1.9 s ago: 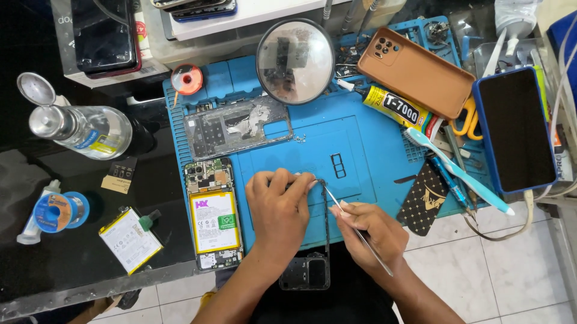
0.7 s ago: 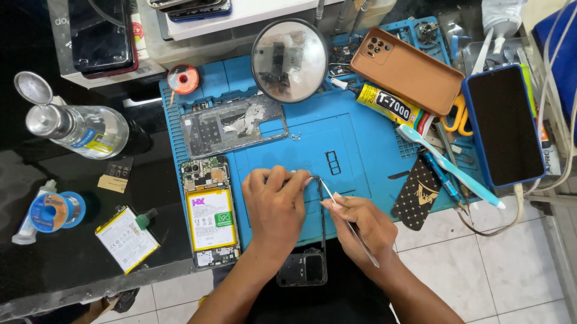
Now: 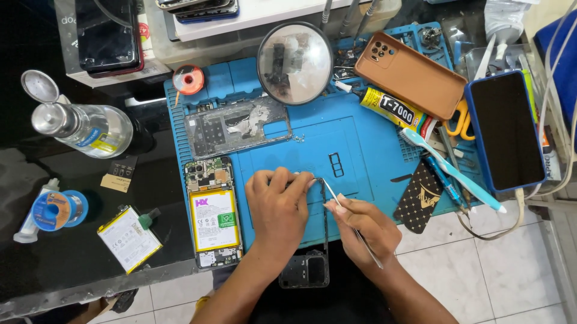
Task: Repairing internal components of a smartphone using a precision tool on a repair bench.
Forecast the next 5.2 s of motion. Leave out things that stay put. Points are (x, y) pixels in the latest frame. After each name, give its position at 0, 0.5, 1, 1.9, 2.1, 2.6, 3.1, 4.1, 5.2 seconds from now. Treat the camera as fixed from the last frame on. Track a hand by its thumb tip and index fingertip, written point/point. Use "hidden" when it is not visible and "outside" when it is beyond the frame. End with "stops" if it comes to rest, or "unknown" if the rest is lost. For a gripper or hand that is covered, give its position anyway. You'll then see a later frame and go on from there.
slim metal precision blade tool: (352, 225) (356, 224) (352, 225) (355, 227) (352, 225) (352, 224) (369, 207) (362, 196) (342, 201)
right hand: (325, 209)/(339, 212) (328, 207)/(344, 218) (327, 207)/(341, 217) (330, 208)/(344, 221) (326, 206)/(342, 219) (328, 206)/(342, 216) (343, 186)/(345, 185) (337, 173)/(336, 170) (326, 180)/(324, 182)

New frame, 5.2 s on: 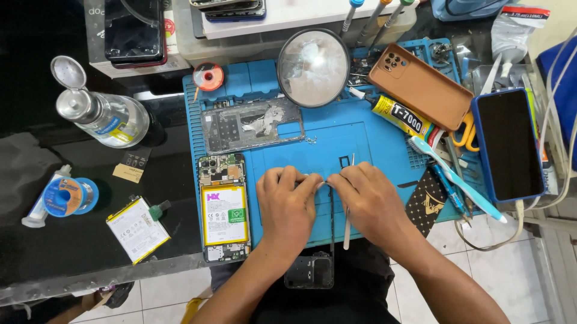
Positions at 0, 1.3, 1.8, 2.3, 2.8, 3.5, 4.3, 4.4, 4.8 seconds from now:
slim metal precision blade tool: (350, 202) (369, 209) (360, 225) (355, 225) (372, 208) (379, 197) stops
right hand: (335, 182)/(333, 183) (335, 197)/(350, 204) (332, 205)/(339, 213) (333, 204)/(334, 210) (339, 193)/(355, 202) (341, 192)/(355, 197) (340, 191)/(353, 194) stops

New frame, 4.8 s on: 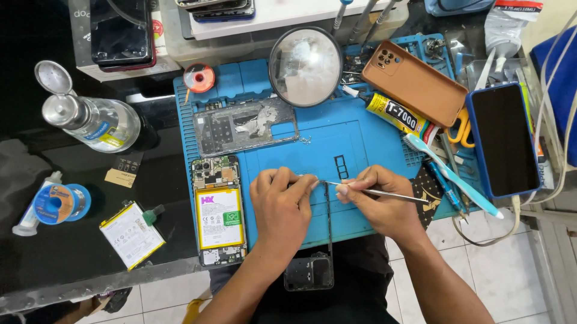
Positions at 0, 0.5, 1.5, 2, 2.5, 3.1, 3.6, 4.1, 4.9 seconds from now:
slim metal precision blade tool: (377, 193) (376, 202) (354, 214) (368, 216) (393, 190) (379, 236) (359, 240) (349, 240) (358, 239)
left hand: (312, 179)/(314, 184) (312, 180)/(315, 183) (310, 183)/(303, 174) (310, 187)/(299, 175) (310, 189)/(305, 178) (348, 238)/(318, 177) (341, 229)/(322, 177) (335, 225)/(322, 177) (336, 239)/(324, 194)
right hand: (340, 190)/(354, 191) (340, 195)/(355, 199) (353, 196)/(322, 178) (372, 199)/(333, 183) (365, 170)/(359, 156) (346, 212)/(345, 206) (333, 218)/(342, 221) (330, 216)/(337, 222) (334, 215)/(343, 222)

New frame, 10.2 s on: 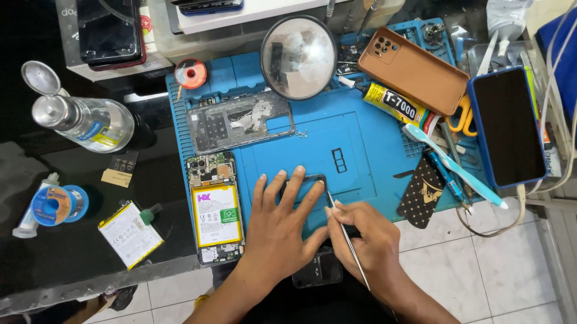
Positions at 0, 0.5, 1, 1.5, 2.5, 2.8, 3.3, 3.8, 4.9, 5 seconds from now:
slim metal precision blade tool: (349, 241) (347, 228) (350, 240) (351, 241) (354, 239) (353, 238) (356, 239) (351, 239) (367, 251) (367, 253)
right hand: (328, 213)/(337, 222) (326, 202)/(335, 208) (329, 213)/(340, 224) (329, 213)/(338, 223) (331, 212)/(342, 220) (330, 213)/(341, 220) (331, 213)/(341, 218) (329, 212)/(337, 218) (341, 224)/(344, 222) (339, 225)/(344, 224)

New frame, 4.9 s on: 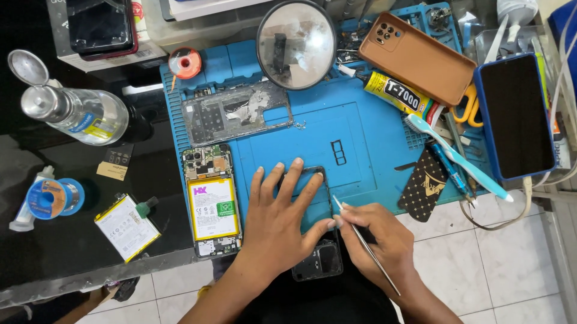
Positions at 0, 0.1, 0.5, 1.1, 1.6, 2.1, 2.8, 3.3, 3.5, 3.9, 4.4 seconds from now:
slim metal precision blade tool: (365, 245) (365, 246) (362, 243) (363, 235) (367, 234) (360, 233) (366, 228) (353, 237) (351, 228) (349, 227) (351, 233)
left hand: (332, 219)/(321, 176) (332, 219)/(320, 177) (332, 219)/(321, 176) (332, 219)/(322, 176) (334, 219)/(322, 176) (331, 218)/(321, 176) (339, 221)/(308, 172) (331, 212)/(312, 167) stops
right hand: (339, 217)/(342, 215) (337, 218)/(342, 217) (333, 217)/(340, 218) (333, 210)/(339, 210) (337, 211)/(343, 207) (329, 207)/(335, 209) (347, 200)/(330, 179) (345, 223)/(322, 194) (342, 215)/(318, 189) (338, 211)/(317, 187) (345, 218)/(316, 192)

